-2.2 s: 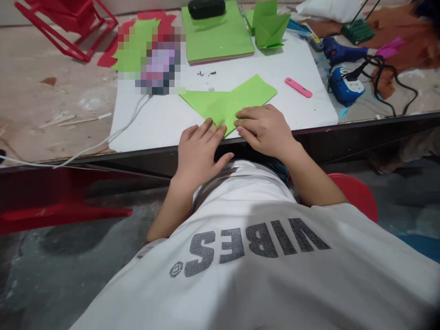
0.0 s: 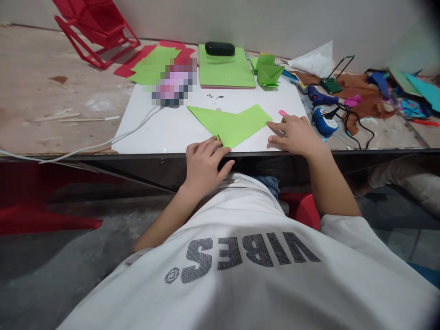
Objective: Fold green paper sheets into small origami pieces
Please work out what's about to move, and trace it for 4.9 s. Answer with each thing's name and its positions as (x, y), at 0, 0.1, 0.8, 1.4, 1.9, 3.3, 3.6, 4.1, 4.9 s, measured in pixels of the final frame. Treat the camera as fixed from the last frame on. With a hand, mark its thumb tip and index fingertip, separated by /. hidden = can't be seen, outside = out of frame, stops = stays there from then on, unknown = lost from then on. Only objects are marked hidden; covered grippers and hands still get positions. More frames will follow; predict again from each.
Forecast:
flat pink paper cutter: (283, 114) (283, 114) (283, 114) (283, 114) (283, 114) hidden (285, 116) (284, 113) (259, 127)
left hand: (231, 158)/(230, 152) (231, 159)/(230, 152) (233, 161)/(231, 152) (230, 161)/(229, 152) (229, 162)/(229, 152) (232, 167)/(234, 150) (244, 164)/(245, 147) (245, 163)/(246, 149) (247, 162)/(248, 149)
right hand: (263, 138)/(265, 125) (265, 136)/(267, 124) (257, 131)/(265, 123) (248, 142)/(253, 118) (237, 162)/(238, 141) (270, 114)/(277, 102) (279, 117)/(281, 113) (272, 108)/(279, 114) (255, 126)/(258, 130)

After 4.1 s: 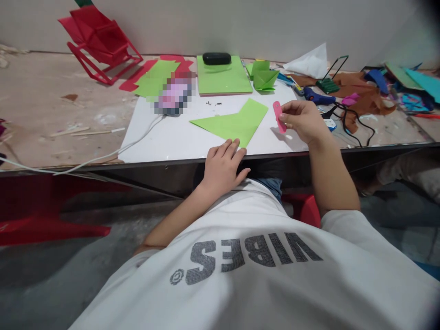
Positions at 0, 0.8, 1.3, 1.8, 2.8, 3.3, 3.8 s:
green paper sheet: (232, 125) (232, 125) (233, 125) (235, 124) (248, 123) (248, 126) (247, 127)
flat pink paper cutter: (279, 116) (257, 131) (265, 112) (271, 104) (246, 139) (245, 143) (246, 149)
left hand: (245, 166)/(245, 152) (248, 164)/(247, 152) (247, 164)/(247, 152) (249, 163)/(244, 153) (249, 125)/(259, 113) stops
right hand: (269, 111)/(276, 117) (253, 129)/(257, 133) (259, 110)/(266, 115) (271, 103)/(272, 106) (246, 139)/(251, 143) (243, 143)/(249, 147) (242, 149)/(249, 152)

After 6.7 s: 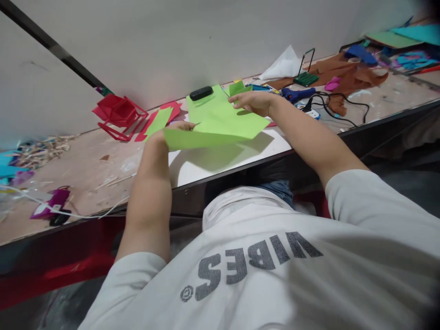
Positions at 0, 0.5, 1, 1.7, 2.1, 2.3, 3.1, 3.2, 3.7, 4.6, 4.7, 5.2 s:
green paper sheet: (219, 126) (225, 149) (228, 159) (228, 171) (228, 172) (228, 170) (227, 168) (227, 166) (227, 150) (230, 143) stops

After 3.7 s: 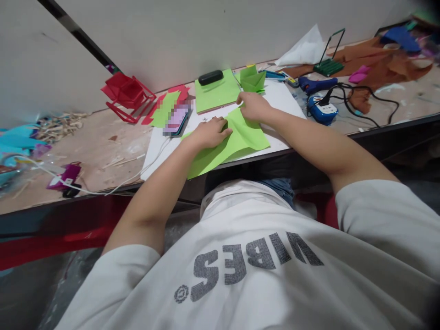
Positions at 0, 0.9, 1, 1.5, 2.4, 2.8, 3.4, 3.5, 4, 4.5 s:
green paper sheet: (232, 141) (234, 134) (233, 135) (232, 135) (229, 134) (228, 135) (225, 134) (226, 135) (226, 135) (221, 135)
left hand: (229, 129)/(227, 124) (237, 121)/(238, 111) (237, 121)/(238, 111) (238, 121)/(238, 111) (242, 125)/(241, 113) (241, 125)/(240, 119) (243, 131)/(240, 119) stops
right hand: (242, 109)/(235, 103) (254, 105)/(252, 96) (254, 106)/(252, 99) (255, 111)/(252, 104) (252, 118)/(254, 114) (256, 116)/(256, 113) (262, 115)/(260, 115) (263, 115)/(260, 116) (265, 118)/(258, 118) (264, 121)/(259, 117)

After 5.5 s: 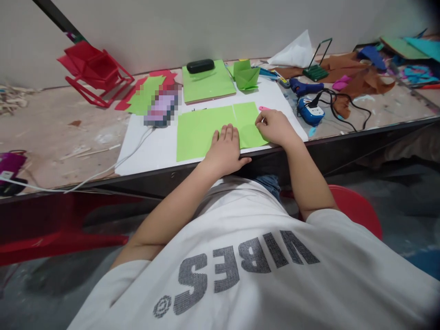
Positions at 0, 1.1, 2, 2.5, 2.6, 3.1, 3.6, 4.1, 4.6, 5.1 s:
green paper strip: (250, 125) (253, 122) (238, 88) (137, 69) (141, 72) (153, 87) (150, 88) (146, 89) (142, 90) hidden
left hand: (249, 157)/(237, 127) (246, 157)/(238, 127) (238, 132)/(229, 107) (141, 83)/(139, 67) unknown
right hand: (257, 125)/(254, 127) (261, 132)/(258, 133) (250, 119)/(248, 116) (239, 127)/(236, 119) (237, 128)/(234, 121) (236, 132)/(233, 124) (235, 134)/(232, 127) (234, 138)/(229, 129) stops

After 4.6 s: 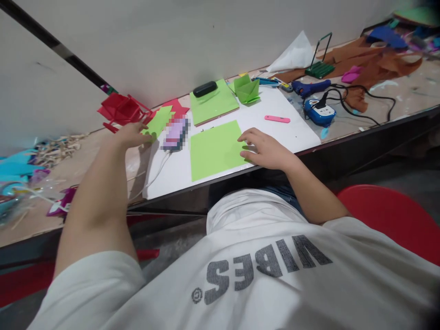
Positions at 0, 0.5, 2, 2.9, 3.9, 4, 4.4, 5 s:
green paper sheet: (218, 149) (218, 149) (217, 147) (222, 139) (217, 101) (218, 104) (213, 105) (219, 104)
right hand: (242, 154)/(235, 145) (241, 154)/(236, 146) (234, 167)/(232, 150) (238, 161)/(235, 149) (227, 81)/(235, 82) (228, 89)/(234, 87) (227, 102)/(233, 95) (235, 93)/(239, 91)

